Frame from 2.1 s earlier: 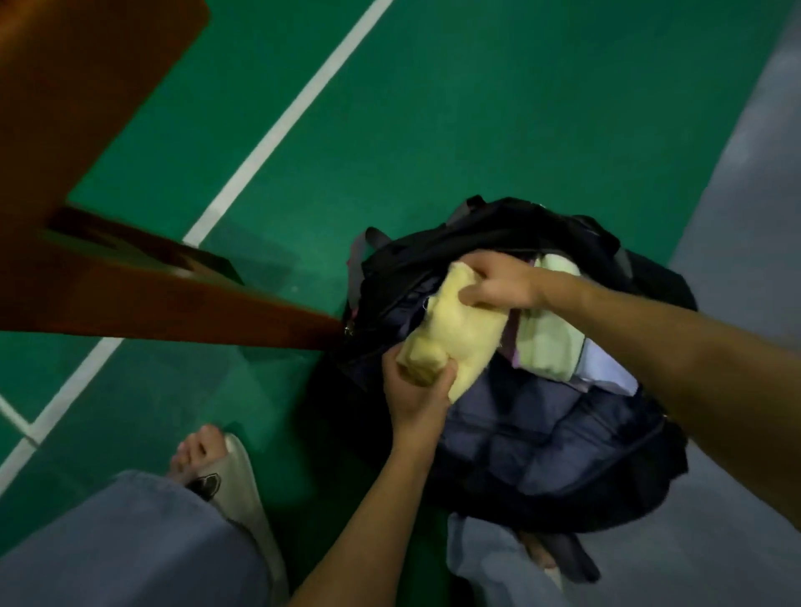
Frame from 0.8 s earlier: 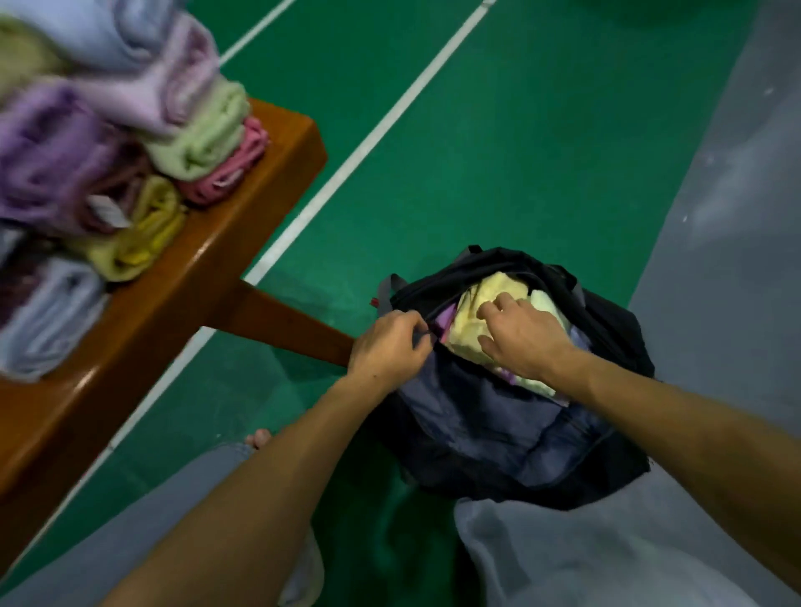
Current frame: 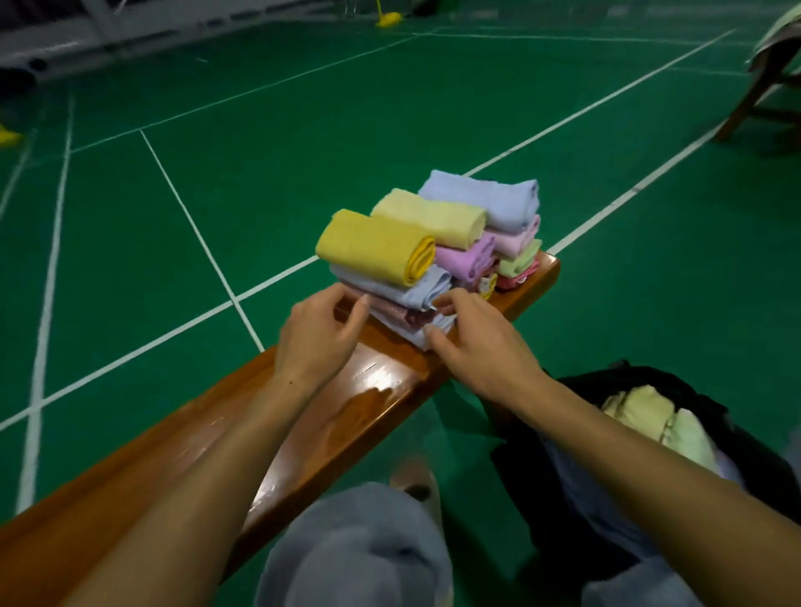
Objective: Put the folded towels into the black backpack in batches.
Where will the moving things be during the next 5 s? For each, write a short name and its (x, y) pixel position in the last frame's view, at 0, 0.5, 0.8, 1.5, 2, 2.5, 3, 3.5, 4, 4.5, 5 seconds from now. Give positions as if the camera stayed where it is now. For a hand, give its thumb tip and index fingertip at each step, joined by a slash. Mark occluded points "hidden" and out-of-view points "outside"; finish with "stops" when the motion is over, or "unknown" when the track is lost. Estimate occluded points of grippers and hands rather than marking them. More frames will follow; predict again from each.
bright yellow-topped towel stack: (386, 269) (376, 265) (374, 264) (397, 305) (579, 365) (638, 483) (681, 512) (675, 504) (699, 501) stops
pale yellow and purple towel stack: (444, 235) (444, 235) (444, 235) (444, 235) (444, 235) (444, 235) (444, 235) (444, 235) (444, 235) (444, 235) (427, 242)
left hand: (369, 297)/(367, 311) (333, 237)/(327, 252) (336, 236)/(352, 251) (349, 270)/(355, 290) (529, 344)/(525, 343) (602, 463)/(588, 445) (644, 497)/(639, 483) (670, 492)/(644, 496) (649, 460)/(637, 463) (500, 327)/(490, 339) (382, 226)/(367, 242)
right hand: (425, 326)/(435, 305) (390, 293)/(430, 265) (391, 279)/(424, 266) (431, 299)/(447, 311) (634, 372)/(629, 366) (676, 498)/(670, 488) (708, 525)/(732, 522) (686, 507)/(707, 514) (687, 486)/(706, 489) (530, 354)/(540, 349) (452, 258)/(494, 239)

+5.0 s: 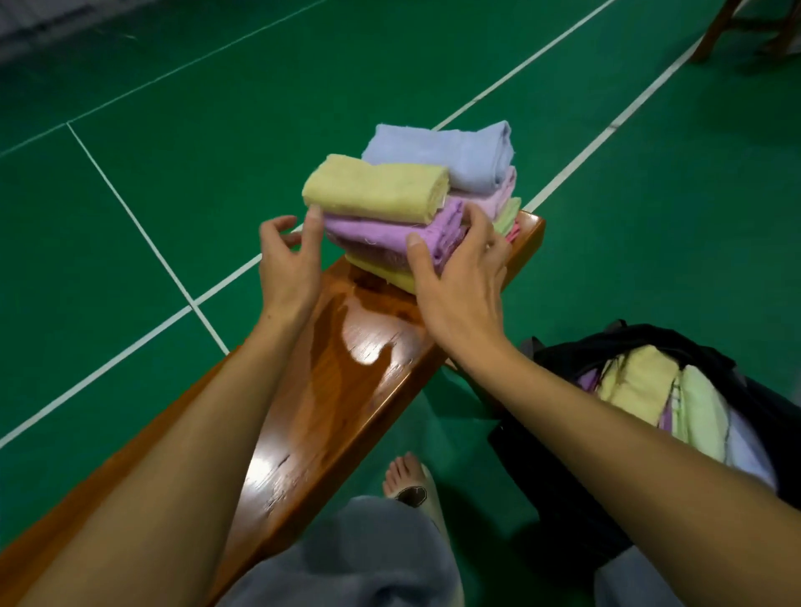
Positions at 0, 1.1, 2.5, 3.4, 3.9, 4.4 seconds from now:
pale yellow and purple towel stack: (386, 217) (376, 250) (582, 419) (575, 427) (587, 438) (602, 452)
left hand: (316, 206)/(306, 227) (331, 240)/(342, 244) (565, 404)/(553, 397) (572, 416)/(551, 416) (556, 407)/(550, 404) (583, 351)/(570, 352)
right hand: (412, 238)/(464, 205) (435, 206)/(452, 240) (627, 418)/(635, 426) (571, 445)/(578, 418) (583, 425)/(598, 422) (587, 370)/(590, 356)

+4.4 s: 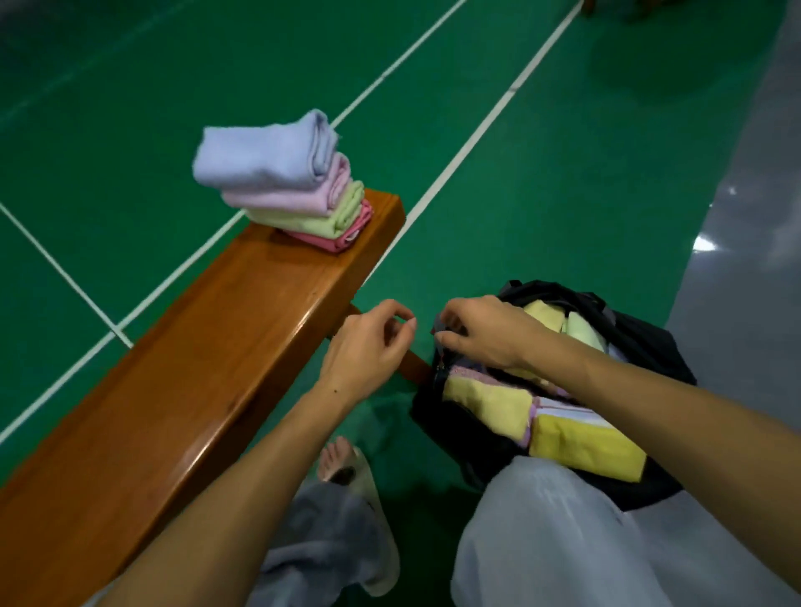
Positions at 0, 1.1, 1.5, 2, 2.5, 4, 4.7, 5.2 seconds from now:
light blue-topped towel stack: (285, 178) (287, 186) (331, 227) (448, 306) (487, 355) (488, 335) (505, 318) (493, 328)
left hand: (416, 319)/(411, 321) (258, 151)/(276, 182) (302, 189)/(321, 214) (450, 275)/(421, 262) (492, 324)/(484, 320) (480, 304)/(472, 307) (476, 282)/(477, 289) (466, 287)/(468, 296)
right hand: (433, 335)/(443, 321) (294, 177)/(307, 175) (327, 181)/(333, 235) (477, 301)/(462, 308) (496, 319)/(511, 318) (492, 318)/(523, 315) (485, 324)/(494, 311) (468, 363)/(481, 321)

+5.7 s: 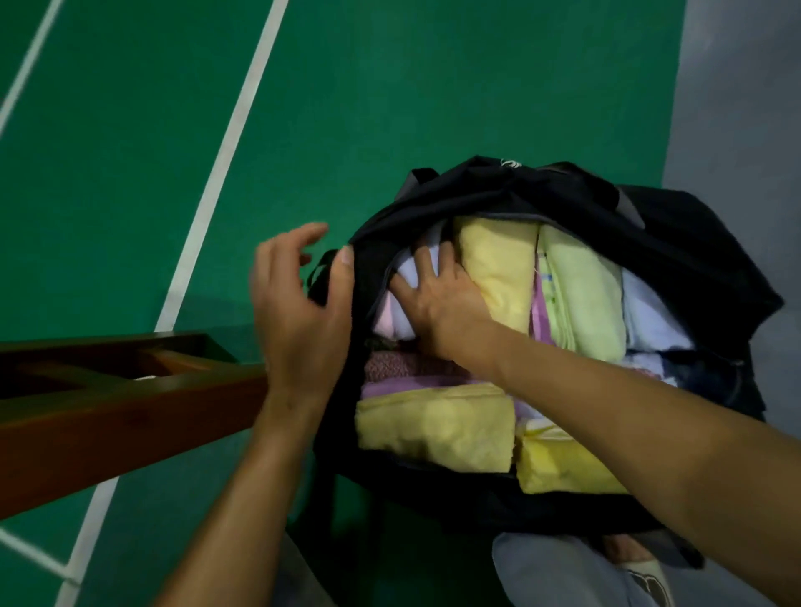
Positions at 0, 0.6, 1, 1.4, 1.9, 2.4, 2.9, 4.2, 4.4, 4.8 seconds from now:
bright yellow-topped towel stack: (569, 457) (569, 457) (569, 457) (576, 434) (639, 393) (639, 393) (639, 393) (647, 390) (631, 404) hidden
pale yellow and purple towel stack: (436, 419) (444, 386) (547, 339) stops
light blue-topped towel stack: (411, 282) (430, 286) stops
black duffel bag: (538, 344) (538, 344) (538, 344) (533, 344) (512, 327) (532, 329) (560, 326) (575, 315) (587, 319) (591, 309)
left hand: (333, 252)/(330, 247) (425, 365)/(410, 353) (508, 515)/(477, 470) (546, 535)/(522, 511) (485, 393)/(469, 374) (551, 375)/(527, 326) (662, 344)/(673, 305) (624, 393)/(595, 364) (639, 515)/(571, 470) (599, 317)/(560, 316)
right hand: (416, 326)/(397, 275) (471, 426)/(426, 380) (504, 433)/(478, 372) (577, 447)/(529, 386) (634, 355)/(614, 337) (561, 315)/(543, 270) (751, 182)/(741, 188) (708, 174)/(693, 184) (695, 182)/(695, 166) (684, 198)/(676, 206)

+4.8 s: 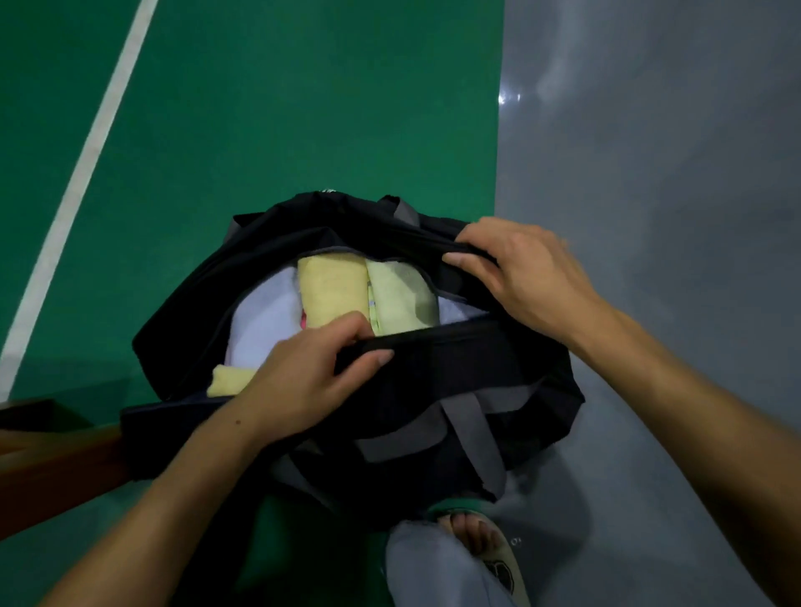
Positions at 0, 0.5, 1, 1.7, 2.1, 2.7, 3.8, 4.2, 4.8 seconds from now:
black duffel bag: (357, 357) (358, 359) (367, 354) (361, 364) (353, 361) (394, 357) (367, 367) (376, 368) (362, 372)
left hand: (390, 356)/(369, 355) (440, 329)/(389, 294) (386, 304)/(377, 323) (351, 323)/(361, 339) (365, 328)/(369, 341) (538, 359)/(506, 329) (515, 329)/(511, 339) (424, 322)/(408, 343) (318, 345)/(308, 371)
right hand: (448, 251)/(457, 252) (443, 308)/(453, 307) (558, 306)/(535, 295) (491, 380)/(494, 370) (508, 373)/(511, 374) (577, 327)/(577, 346) (519, 350)/(518, 330) (590, 339)/(596, 330) (467, 345)/(474, 342)

